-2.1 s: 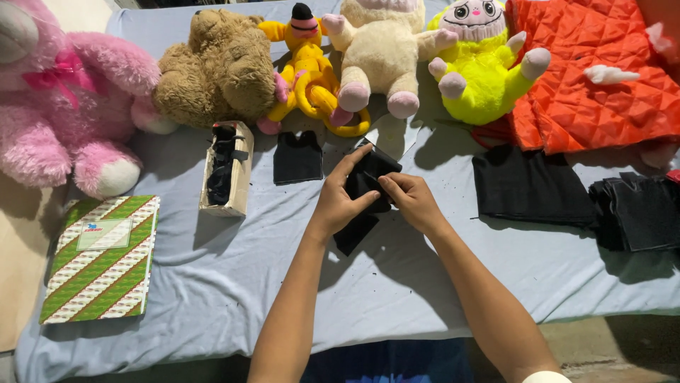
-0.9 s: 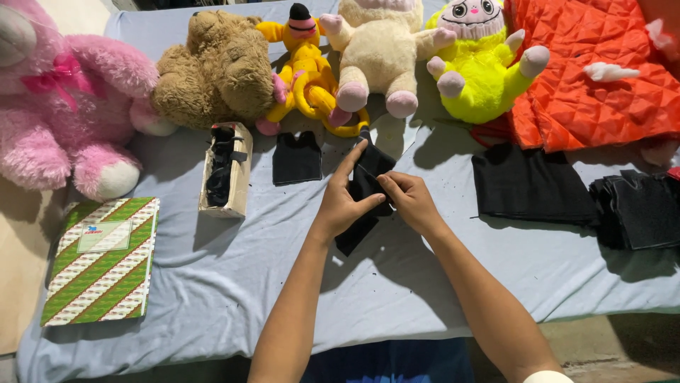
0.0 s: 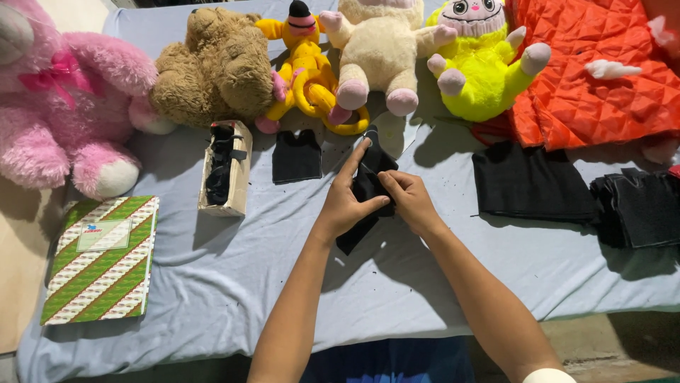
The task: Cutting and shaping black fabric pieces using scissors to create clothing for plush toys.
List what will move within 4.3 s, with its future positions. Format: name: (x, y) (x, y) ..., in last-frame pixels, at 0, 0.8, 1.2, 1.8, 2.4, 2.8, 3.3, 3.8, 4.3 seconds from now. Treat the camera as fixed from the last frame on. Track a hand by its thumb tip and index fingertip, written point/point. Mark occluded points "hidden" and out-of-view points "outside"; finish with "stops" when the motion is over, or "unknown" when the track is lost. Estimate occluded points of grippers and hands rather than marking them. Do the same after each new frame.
black thread snips: (381, 180) (383, 180) (384, 181) (412, 146) (411, 149) (393, 160) (389, 167) (387, 172) (381, 180)
left hand: (388, 199)/(367, 138) (392, 202)/(370, 137) (394, 205)/(373, 139) (374, 197)/(345, 129) (367, 175)/(364, 162) (367, 172)/(368, 157) (365, 173)/(364, 157) (359, 168)/(356, 152) (361, 173)/(357, 151)
right hand: (386, 174)/(377, 185) (388, 172)/(380, 185) (387, 174)/(381, 190) (401, 137)/(393, 149) (389, 154)/(404, 163) (398, 152)/(387, 160) (384, 164)/(390, 194) (385, 160)/(385, 191) (379, 172)/(385, 199)

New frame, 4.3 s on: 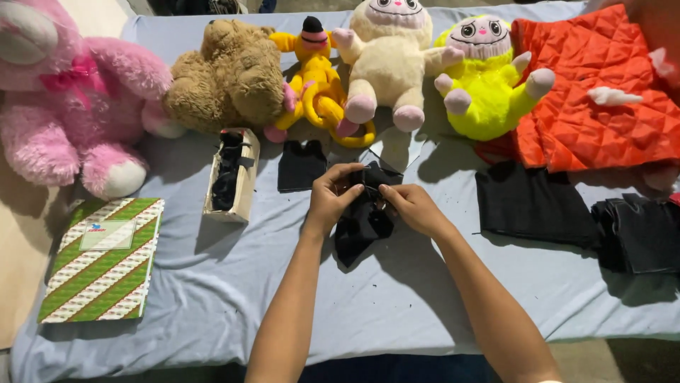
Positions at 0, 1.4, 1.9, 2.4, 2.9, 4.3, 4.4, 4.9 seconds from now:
black fabric piece with chalk outline: (375, 181) (374, 184) (375, 186) (375, 186) (375, 187) (378, 194) (384, 193) (375, 196)
black thread snips: (384, 194) (382, 198) (382, 197) (384, 198) (386, 194) (411, 177) (413, 174) (417, 171)
left hand: (364, 187)/(362, 165) (372, 198)/(372, 171) (375, 201)/(376, 172) (378, 205)/(378, 171) (376, 198)/(373, 167) (356, 178)/(359, 159) (374, 192)/(365, 161) (360, 184)/(376, 167)
right hand: (382, 186)/(387, 213) (379, 185)/(382, 208) (380, 187)/(385, 208) (380, 186)/(387, 209) (383, 183)/(385, 204) (392, 183)/(400, 189) (395, 176)/(403, 186) (396, 176)/(394, 172)

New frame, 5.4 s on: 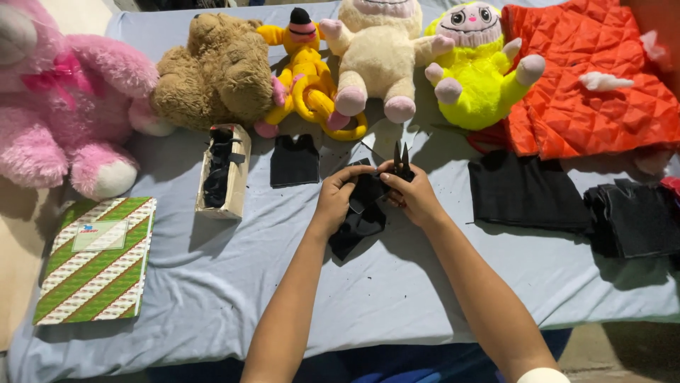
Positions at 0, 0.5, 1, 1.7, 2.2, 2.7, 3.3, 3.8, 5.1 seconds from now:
black fabric piece with chalk outline: (367, 188) (363, 188) (364, 186) (328, 168) (331, 166) (337, 167) stops
black thread snips: (402, 164) (393, 168) (394, 167) (373, 191) stops
left hand: (354, 181)/(372, 166) (350, 178)/(365, 162) (358, 172)/(362, 159) (338, 164)/(314, 140) (347, 171)/(316, 136) (351, 174)/(320, 135) (357, 177)/(325, 136) (354, 175)/(319, 136) (357, 178)/(319, 134)
right hand: (380, 177)/(380, 170) (373, 180)/(375, 171) (374, 176)/(375, 165) (372, 175)/(362, 195) (370, 180)/(355, 180) (367, 178)/(361, 181) stops

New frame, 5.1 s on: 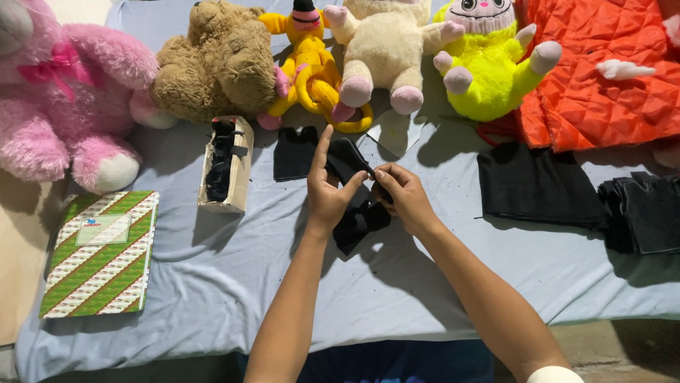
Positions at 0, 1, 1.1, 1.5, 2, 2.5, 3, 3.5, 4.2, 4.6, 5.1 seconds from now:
black fabric piece with chalk outline: (346, 160) (354, 163) (355, 164) (355, 163) (358, 165) (362, 168) (362, 168) stops
left hand: (363, 172)/(325, 127) (374, 178)/(337, 127) (375, 179)/(338, 128) (373, 177)/(335, 127) (378, 182)/(341, 128) (380, 183)/(346, 129) (380, 182)/(344, 128) (381, 183)/(344, 127) (386, 187)/(346, 129) stops
right hand: (378, 170)/(371, 177) (380, 170)/(372, 159) (381, 169)/(373, 158) (382, 168)/(375, 159) (383, 167)/(378, 159) (383, 166)/(375, 175) stops

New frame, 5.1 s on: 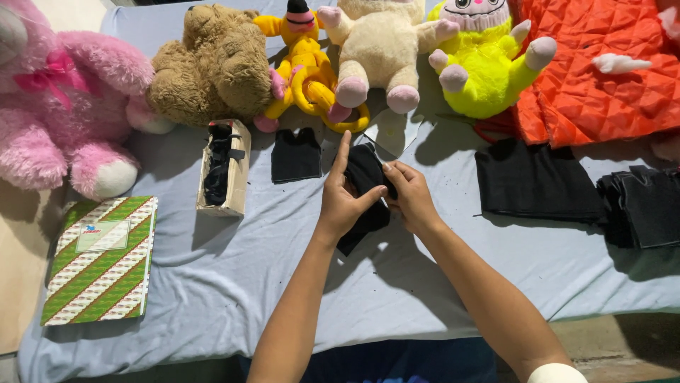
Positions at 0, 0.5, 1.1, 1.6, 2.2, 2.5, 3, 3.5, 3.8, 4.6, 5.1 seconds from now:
black fabric piece with chalk outline: (364, 170) (369, 171) (372, 172) (372, 171) (375, 173) (376, 173) (379, 174) (380, 177) (380, 177) (385, 183) (389, 187)
black thread snips: (389, 186) (391, 185) (392, 180) (392, 180) (394, 177) (394, 176) (395, 173) (396, 172) (396, 171) (398, 168) (403, 166)
left hand: (385, 188)/(345, 129) (388, 192)/(351, 131) (390, 196)/(358, 133) (392, 199)/(360, 134) (394, 202)/(361, 134) (395, 203)/(363, 134) (397, 206)/(366, 137) (396, 211)/(369, 138) (398, 211)/(370, 137) (402, 216)/(377, 141) (405, 225)/(387, 146)
right hand: (387, 164)/(378, 175) (387, 163)/(379, 173) (388, 161)/(379, 172) (389, 161)/(384, 174) (389, 159)/(383, 172) (389, 159)/(383, 172) (390, 158)/(384, 169) (393, 157)/(386, 168) (393, 157)/(386, 165) (395, 154)/(389, 165) (402, 151)/(397, 164)

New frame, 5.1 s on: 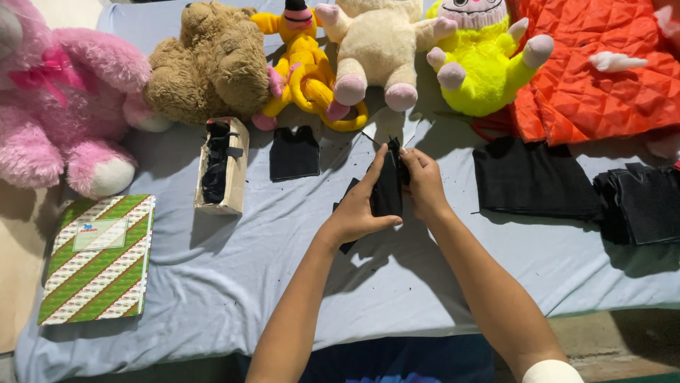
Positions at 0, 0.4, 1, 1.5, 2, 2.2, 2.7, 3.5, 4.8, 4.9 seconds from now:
black fabric piece with chalk outline: (387, 185) (382, 184) (343, 166) (370, 176) (362, 184) (362, 184) (368, 183) (367, 181) (353, 180) (354, 178)
black thread snips: (401, 164) (403, 158) (396, 160) (415, 161) (408, 160) (406, 154) (407, 155) (398, 165) (399, 159) (395, 160)
left hand: (404, 223)/(385, 144) (400, 221)/(380, 141) (364, 180)/(357, 157) (386, 187)/(364, 144) (352, 169)/(358, 163) (251, 142)/(255, 133) (363, 182)/(355, 176) (357, 173)/(353, 153) (351, 178)/(359, 163) (350, 179)/(361, 165)
right hand: (400, 149)/(395, 162) (406, 147)/(400, 159) (404, 170)/(403, 160) (404, 160)/(400, 158) (395, 163)/(387, 156) (394, 159)/(388, 153) (392, 161)/(388, 155) (378, 174)/(382, 170) (398, 156)/(389, 161) (389, 159)/(383, 165)

